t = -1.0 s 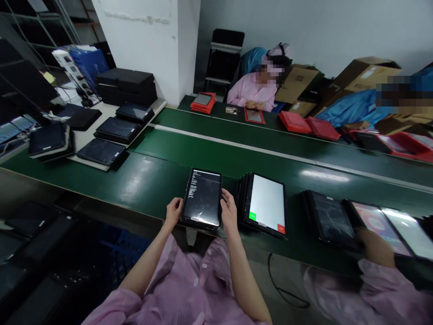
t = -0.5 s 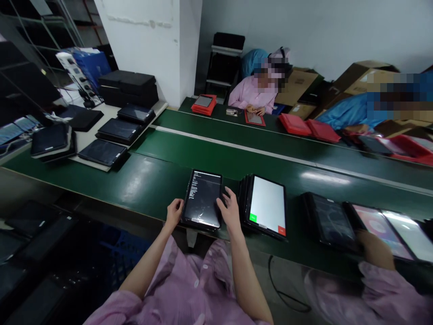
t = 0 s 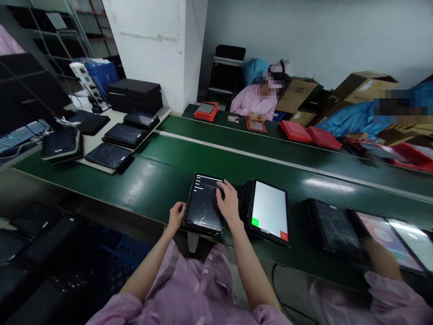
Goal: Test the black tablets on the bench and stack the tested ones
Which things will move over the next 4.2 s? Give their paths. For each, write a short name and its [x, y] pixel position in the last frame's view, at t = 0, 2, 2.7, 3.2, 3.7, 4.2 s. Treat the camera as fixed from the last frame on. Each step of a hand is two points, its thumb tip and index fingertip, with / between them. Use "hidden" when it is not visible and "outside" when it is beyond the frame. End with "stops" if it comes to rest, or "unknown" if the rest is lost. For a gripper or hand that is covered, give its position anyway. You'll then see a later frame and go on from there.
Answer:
black tablet: [205, 202] [226, 207] [275, 207] stops
black tablet: hidden [230, 204] [230, 204] [230, 204] [214, 203] [210, 201]
left hand: [185, 204]/[187, 207] [209, 205]/[205, 199] [224, 184]/[222, 182] [225, 187]/[225, 183] [194, 174]/[197, 174] [197, 172]/[201, 177]
right hand: [217, 190]/[216, 183] [244, 208]/[239, 205] [289, 209]/[287, 209] [238, 220]/[233, 213] [202, 231]/[217, 209] [206, 227]/[222, 206]

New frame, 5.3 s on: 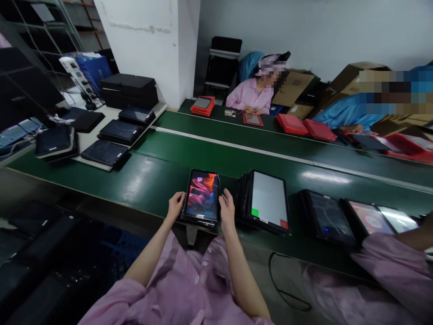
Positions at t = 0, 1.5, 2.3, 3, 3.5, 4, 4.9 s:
right hand: [221, 196]/[224, 189] [209, 210]/[214, 197] [192, 219]/[188, 209] [194, 218]/[189, 208] [197, 221]/[192, 211] [218, 198]/[217, 189] [212, 196]/[211, 188]

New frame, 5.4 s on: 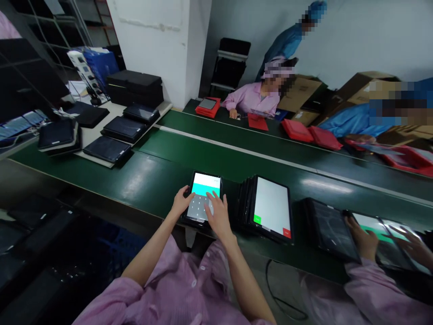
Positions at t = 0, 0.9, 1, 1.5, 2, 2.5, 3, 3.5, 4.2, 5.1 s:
left hand: [193, 192]/[189, 185] [184, 196]/[182, 204] [184, 196]/[182, 204] [184, 195]/[182, 204] [184, 196]/[182, 204] [184, 196]/[182, 204] [184, 196]/[182, 204] [184, 196]/[182, 204] [184, 196]/[182, 204] [187, 193]/[187, 193]
right hand: [205, 203]/[204, 192] [214, 197]/[213, 189] [223, 193]/[226, 185] [221, 191]/[218, 184] [218, 188]/[217, 182] [224, 190]/[224, 183] [220, 191]/[223, 183] [216, 187]/[215, 181] [212, 191]/[207, 185] [224, 201]/[221, 196]

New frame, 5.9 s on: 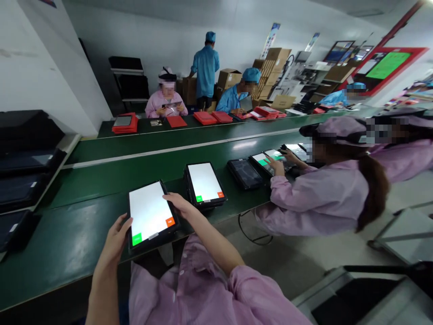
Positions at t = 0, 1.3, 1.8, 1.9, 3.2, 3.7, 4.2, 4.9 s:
black tablet: [150, 213] [207, 179] stops
left hand: [133, 216]/[131, 212] [168, 189]/[164, 185] [136, 217]/[140, 214] [137, 221]/[141, 216] [138, 224]/[141, 220] [138, 224]/[142, 219] [137, 224]/[142, 220] [133, 215]/[137, 212]
right hand: [161, 196]/[162, 197] [215, 174]/[210, 171] [167, 218]/[171, 205] [167, 218]/[171, 205] [166, 231]/[175, 207] [167, 225]/[174, 206] [163, 221]/[165, 205] [163, 230]/[169, 205]

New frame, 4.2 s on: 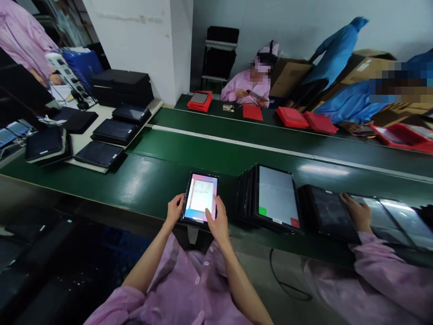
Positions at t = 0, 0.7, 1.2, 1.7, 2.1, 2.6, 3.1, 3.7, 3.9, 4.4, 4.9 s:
left hand: [183, 197]/[187, 195] [182, 187]/[185, 186] [189, 166]/[193, 170] [180, 175]/[188, 177] [180, 196]/[185, 194] [181, 196]/[186, 195] [184, 192]/[186, 190] [188, 191]/[188, 187] [184, 193]/[187, 192] [183, 197]/[187, 195] [184, 198]/[187, 197]
right hand: [207, 209]/[213, 196] [204, 217]/[217, 198] [203, 223]/[215, 200] [206, 216]/[220, 197] [211, 200]/[210, 192] [210, 197]/[209, 190] [205, 201]/[204, 192] [209, 197]/[208, 190] [208, 197]/[207, 190] [206, 197]/[205, 189] [207, 189]/[204, 183]

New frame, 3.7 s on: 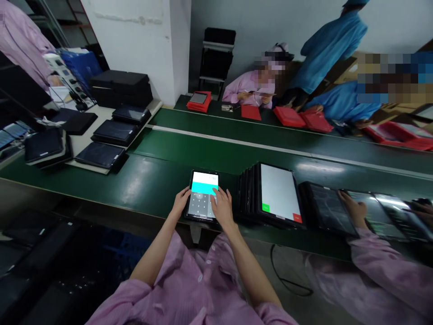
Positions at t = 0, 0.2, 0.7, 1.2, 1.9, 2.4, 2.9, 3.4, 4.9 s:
left hand: [190, 189]/[190, 186] [187, 192]/[190, 191] [186, 196]/[189, 194] [186, 197]/[189, 196] [187, 197]/[190, 197] [187, 197]/[190, 197] [187, 197]/[189, 198] [186, 197]/[189, 198] [181, 187]/[184, 190]
right hand: [212, 195]/[211, 188] [211, 195]/[210, 189] [209, 195]/[208, 187] [210, 188]/[207, 181] [216, 187]/[218, 178] [220, 188]/[220, 181] [212, 186]/[213, 178] [211, 184]/[209, 178] [219, 187]/[215, 188]

